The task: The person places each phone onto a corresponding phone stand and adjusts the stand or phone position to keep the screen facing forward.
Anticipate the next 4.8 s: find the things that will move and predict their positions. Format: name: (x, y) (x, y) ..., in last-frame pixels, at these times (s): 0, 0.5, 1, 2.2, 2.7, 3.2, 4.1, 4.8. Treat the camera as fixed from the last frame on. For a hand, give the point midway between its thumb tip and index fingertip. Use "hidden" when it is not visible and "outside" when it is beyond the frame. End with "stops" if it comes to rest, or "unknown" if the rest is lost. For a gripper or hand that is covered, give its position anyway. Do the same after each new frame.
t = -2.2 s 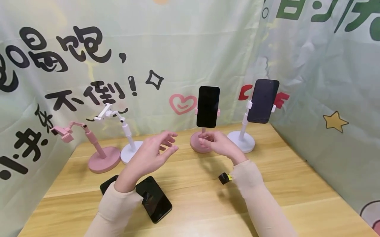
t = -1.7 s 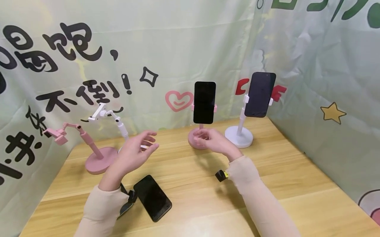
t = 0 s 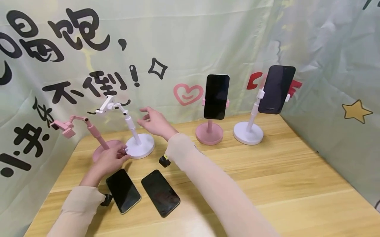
white phone stand: (131, 126) (130, 125) (131, 125) (147, 129) (152, 132) (159, 138) (178, 144) (185, 147)
left hand: (131, 154) (131, 153) (133, 153) (146, 156) (147, 154) (154, 156) (164, 161) (163, 162)
right hand: (141, 115) (129, 116) (128, 119) (142, 118) (147, 121) (157, 124) (178, 133) (187, 139)

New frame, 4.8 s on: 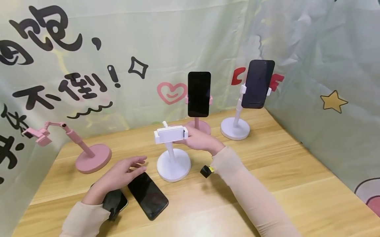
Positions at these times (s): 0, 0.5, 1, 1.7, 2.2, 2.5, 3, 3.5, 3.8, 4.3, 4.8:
black smartphone: (148, 196) (148, 196) (148, 196) (148, 196) (148, 196) (151, 197) (157, 201) (159, 202) (161, 204) (161, 204) (158, 210)
left hand: (149, 163) (148, 163) (143, 166) (138, 182) (140, 187) (143, 188) (148, 191) (150, 192) stops
right hand: (172, 138) (173, 138) (182, 143) (178, 160) (170, 170) (168, 178) (165, 190) (162, 200) (159, 204) (157, 203) (154, 206)

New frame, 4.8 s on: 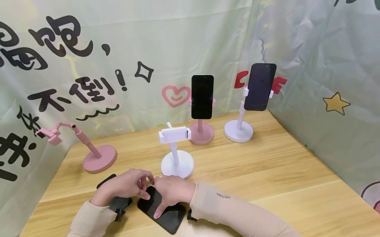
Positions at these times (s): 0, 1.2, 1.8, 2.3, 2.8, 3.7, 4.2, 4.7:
black smartphone: (161, 209) (166, 200) (164, 186) (169, 154) (178, 133) (189, 113) (191, 111) (190, 109)
left hand: (155, 193) (137, 174) (139, 171) (143, 167) (151, 165) (158, 152) (165, 142) (171, 140)
right hand: (158, 205) (161, 202) (161, 191) (171, 154) (178, 130) (188, 107) (192, 105) (191, 105)

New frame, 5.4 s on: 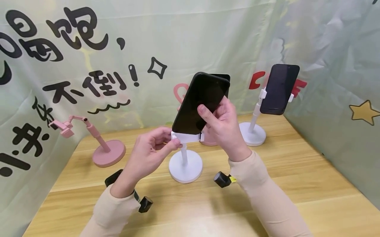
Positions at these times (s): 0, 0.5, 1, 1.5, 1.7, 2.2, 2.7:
white phone stand: (184, 149) (188, 148) (195, 144) (197, 143) (195, 144) (198, 145) (199, 148)
black smartphone: (200, 104) (200, 107) (201, 109) (201, 109) (197, 112) (194, 114) (194, 117)
right hand: (202, 101) (200, 104) (200, 107) (200, 109) (197, 111) (194, 114) (198, 105)

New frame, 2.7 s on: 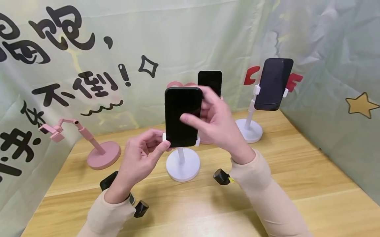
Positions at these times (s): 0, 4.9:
black smartphone: (183, 117) (176, 124)
left hand: (172, 143) (165, 130)

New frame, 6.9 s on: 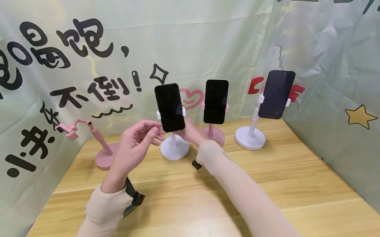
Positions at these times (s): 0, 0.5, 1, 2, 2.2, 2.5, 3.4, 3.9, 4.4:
left hand: (163, 129) (167, 133) (168, 134) (167, 137) (158, 138) (142, 140) (97, 157) (88, 158) (94, 157)
right hand: (173, 128) (171, 124) (169, 123) (169, 126) (168, 127) (169, 128) (145, 139) (132, 135) (115, 134)

